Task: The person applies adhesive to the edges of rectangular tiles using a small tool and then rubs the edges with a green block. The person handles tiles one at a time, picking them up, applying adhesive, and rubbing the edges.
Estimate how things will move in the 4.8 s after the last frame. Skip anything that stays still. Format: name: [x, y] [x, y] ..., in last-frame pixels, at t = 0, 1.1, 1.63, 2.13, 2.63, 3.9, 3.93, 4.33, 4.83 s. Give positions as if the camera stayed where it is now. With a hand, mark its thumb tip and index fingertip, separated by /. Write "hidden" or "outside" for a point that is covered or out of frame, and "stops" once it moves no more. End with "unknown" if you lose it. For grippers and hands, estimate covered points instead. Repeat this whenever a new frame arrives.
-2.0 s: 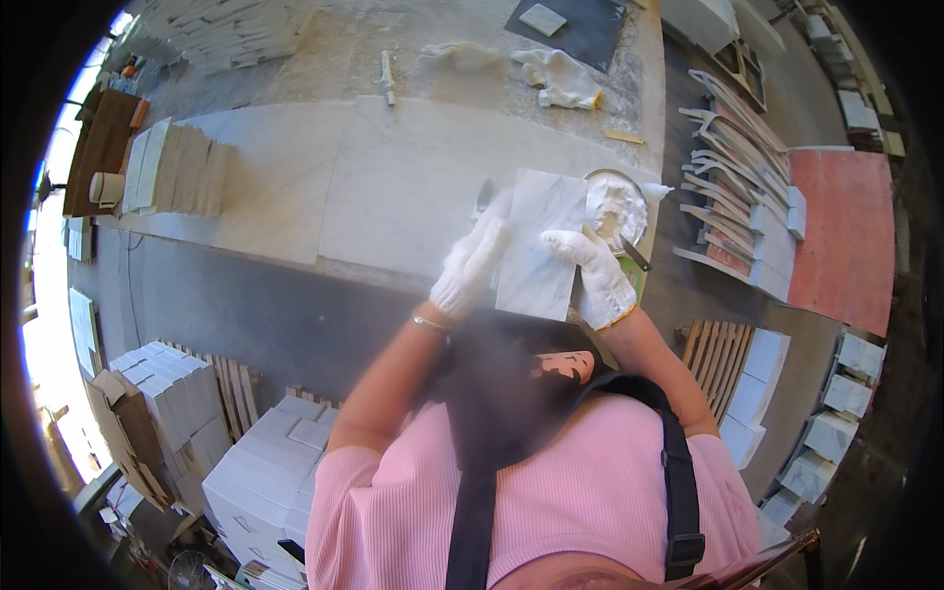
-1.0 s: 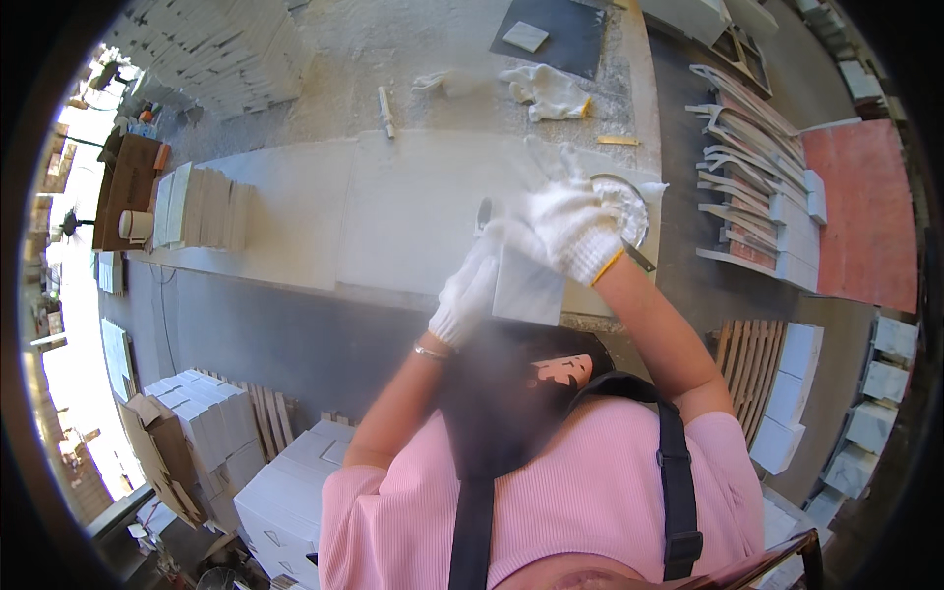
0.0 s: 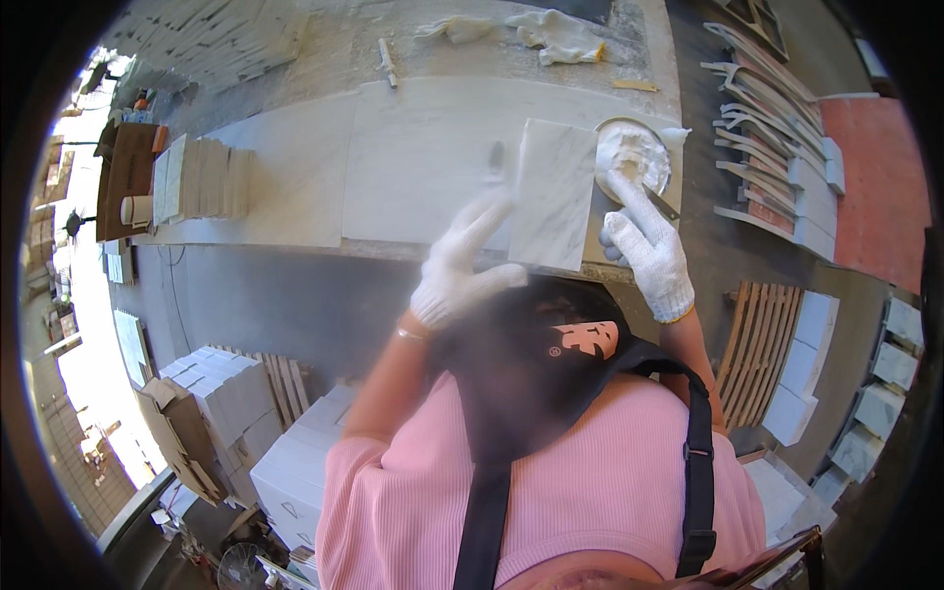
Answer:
rectangular white marble tile: [553, 195] [608, 233] [644, 255] [647, 273] [606, 277] [614, 237] stops
small flat metal blade: [661, 205] [661, 205] [661, 205] [659, 197] [643, 183] [653, 191] [652, 191] [669, 191] [668, 191]
left hand: [519, 277]/[503, 203] [618, 242]/[620, 164] [646, 255]/[631, 220] [647, 261]/[636, 245] [605, 264]/[596, 247] [611, 226]/[605, 210] stops
right hand: [611, 219]/[610, 182] [657, 219]/[638, 174] [708, 237]/[701, 201] [671, 200]/[673, 197] [644, 191]/[638, 180] [663, 196]/[665, 194] [663, 197]/[663, 194] [676, 201]/[671, 188] [678, 201]/[673, 187]

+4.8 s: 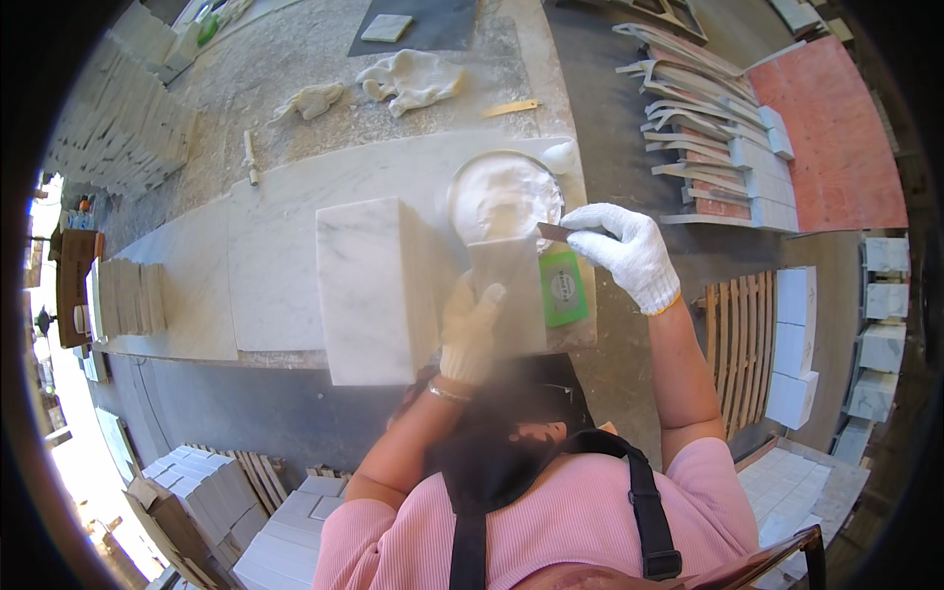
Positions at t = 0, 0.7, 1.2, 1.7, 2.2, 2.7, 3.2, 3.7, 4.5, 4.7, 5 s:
small flat metal blade: [555, 232] [549, 227] [540, 225] [535, 234] [554, 233] [546, 217] [559, 225] stops
small translucent glue bottle: [558, 155] [558, 155] [558, 155] [558, 155] [558, 155] [558, 155] [562, 150] [594, 238] [580, 246] [579, 246] [571, 244]
right hand: [577, 239]/[567, 222] [562, 232]/[555, 220] [565, 231]/[560, 216] [564, 238]/[555, 225] [577, 239]/[569, 224] [552, 224]/[553, 207] [556, 165]/[564, 143] [595, 258]/[591, 222] [584, 258]/[578, 236] [583, 257]/[576, 236] [574, 260]/[569, 234]

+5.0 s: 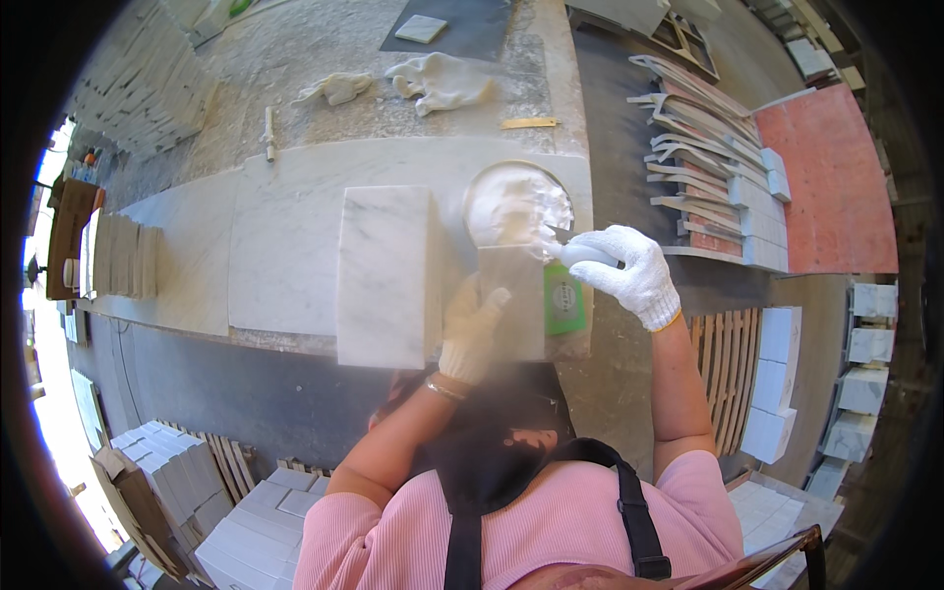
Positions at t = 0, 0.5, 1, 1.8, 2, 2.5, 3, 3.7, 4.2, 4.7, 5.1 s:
rectangular white marble tile: [512, 304] [513, 304] [507, 303] [507, 304] [506, 302] [508, 293] [508, 277] [506, 387] [489, 380] [511, 329] [532, 336]
small flat metal blade: [565, 236] [565, 236] [565, 236] [571, 230] [571, 229] [571, 220] [595, 238] [634, 317] [586, 289] [618, 301] [620, 314]
small translucent glue bottle: [580, 255] [597, 237] [570, 170] stops
left hand: [504, 293]/[496, 270] [505, 292]/[496, 270] [498, 291]/[492, 269] [500, 294]/[489, 273] [499, 292]/[487, 271] [506, 284]/[488, 258] [514, 274]/[490, 234] [510, 377]/[508, 327] [491, 363]/[490, 329] [527, 306]/[522, 275] [551, 318]/[552, 292]
right hand: [578, 271]/[576, 247] [595, 250]/[592, 229] [569, 171]/[574, 163] [568, 233]/[565, 220] [572, 230]/[564, 219] [581, 230]/[579, 211] [591, 252]/[597, 230] [623, 315]/[620, 309] [581, 285]/[575, 280] [609, 301]/[604, 301] [610, 316]/[601, 313]

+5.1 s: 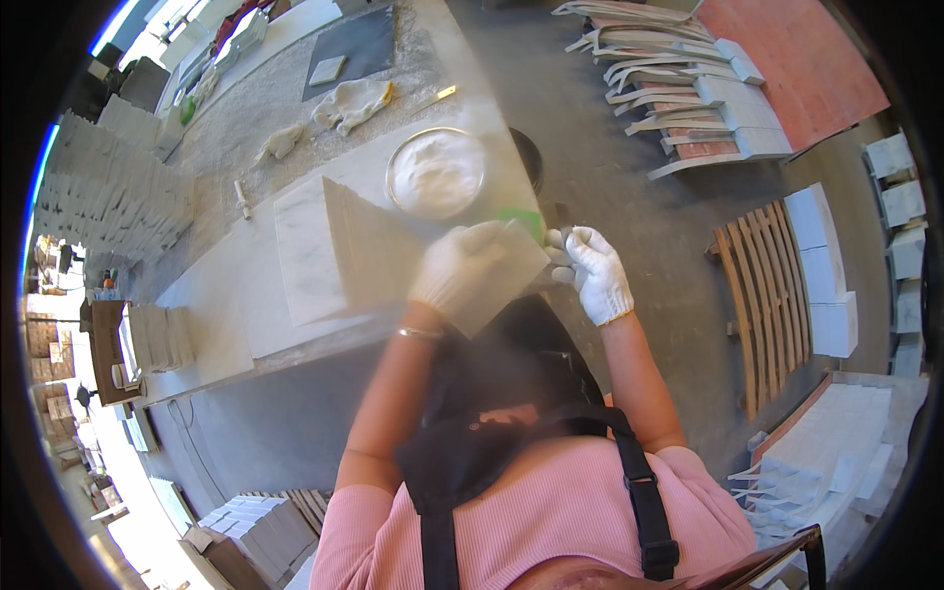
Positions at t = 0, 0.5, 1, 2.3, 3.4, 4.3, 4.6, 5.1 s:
rectangular white marble tile: [493, 277] [517, 239] [519, 238] [514, 237] stops
small flat metal blade: [562, 223] [591, 232] [555, 228] [544, 250] [554, 261] [613, 243] [606, 242] [649, 248]
left hand: [500, 252]/[499, 231] [527, 228]/[528, 208] [527, 276]/[530, 216] [529, 273]/[523, 222] [529, 272]/[522, 219] [544, 310]/[543, 266] [549, 271]/[534, 204] [616, 296]/[593, 213]
right hand: [572, 236]/[565, 236] [597, 238]/[592, 234] [577, 239]/[569, 224] [563, 267]/[557, 248] [582, 268]/[572, 251] [625, 261]/[621, 254] [615, 258]/[611, 252] [655, 262]/[649, 251]

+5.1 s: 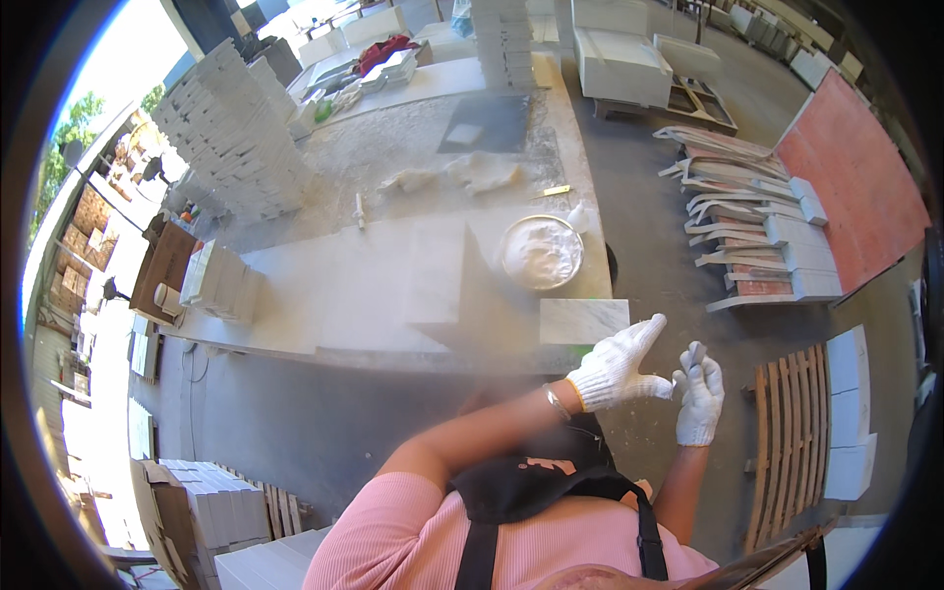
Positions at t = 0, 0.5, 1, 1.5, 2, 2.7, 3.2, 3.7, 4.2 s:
rectangular white marble tile: [584, 320] [584, 320] [592, 333] [586, 341] stops
small flat metal blade: [693, 354] [691, 381] [623, 321] [609, 322] [607, 327] [606, 318] [606, 316] [607, 333] [605, 338]
left hand: [659, 386]/[656, 315] [636, 380]/[621, 305] [606, 355]/[612, 304] [596, 358]/[604, 307] stops
right hand: [696, 367]/[693, 357] [688, 387]/[683, 379] [634, 338]/[630, 325] [615, 335]/[605, 322] [616, 338]/[608, 324] [615, 332]/[605, 318] [616, 332]/[607, 318] [615, 341]/[607, 327] [615, 344]/[605, 332]

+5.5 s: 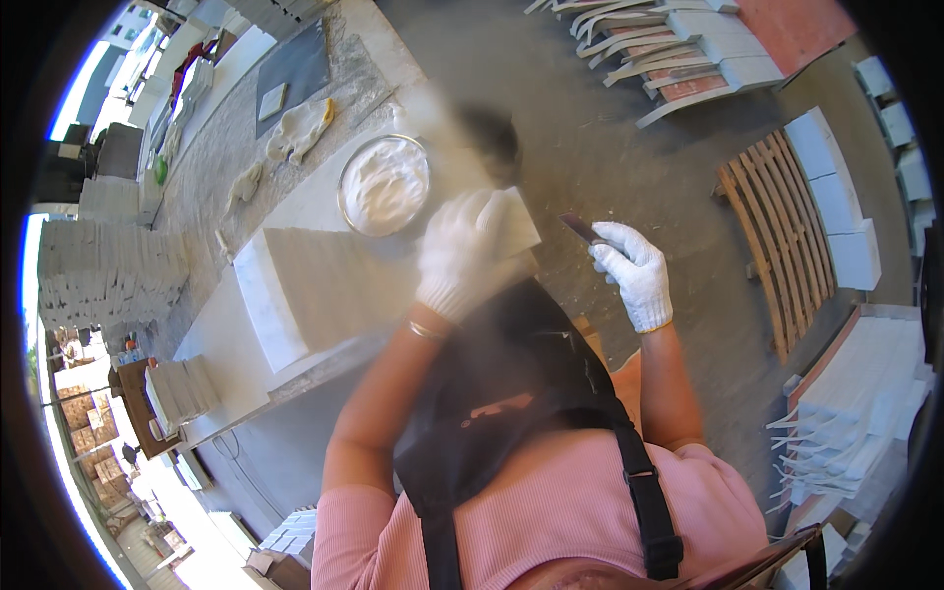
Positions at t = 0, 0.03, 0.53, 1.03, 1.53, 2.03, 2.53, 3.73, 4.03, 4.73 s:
rectangular white marble tile: [488, 236] [486, 233] [454, 238] [421, 302] [454, 274] [466, 262] [451, 263] [486, 274] stops
small flat metal blade: [580, 229] [580, 230] [606, 236] [514, 248] [548, 199] [537, 224] [493, 241] [529, 233] [532, 243] [526, 248]
green rectangular block: hidden hidden [481, 265] [480, 241] [474, 179] stops
left hand: [523, 252]/[505, 195] [522, 249]/[505, 195] [479, 251]/[467, 224] [430, 309]/[430, 279] [468, 270]/[473, 251] [465, 257]/[462, 254] [443, 261]/[445, 259] [495, 268]/[475, 245] [492, 270]/[474, 249] [493, 277]/[471, 231]
right hand: [600, 247]/[601, 223] [598, 248]/[599, 226] [612, 245]/[608, 241] [521, 256]/[517, 255] [554, 210]/[548, 203] [550, 228]/[537, 213] [518, 236]/[497, 231] [556, 235]/[545, 222] [557, 249]/[548, 236] [552, 249]/[543, 239]

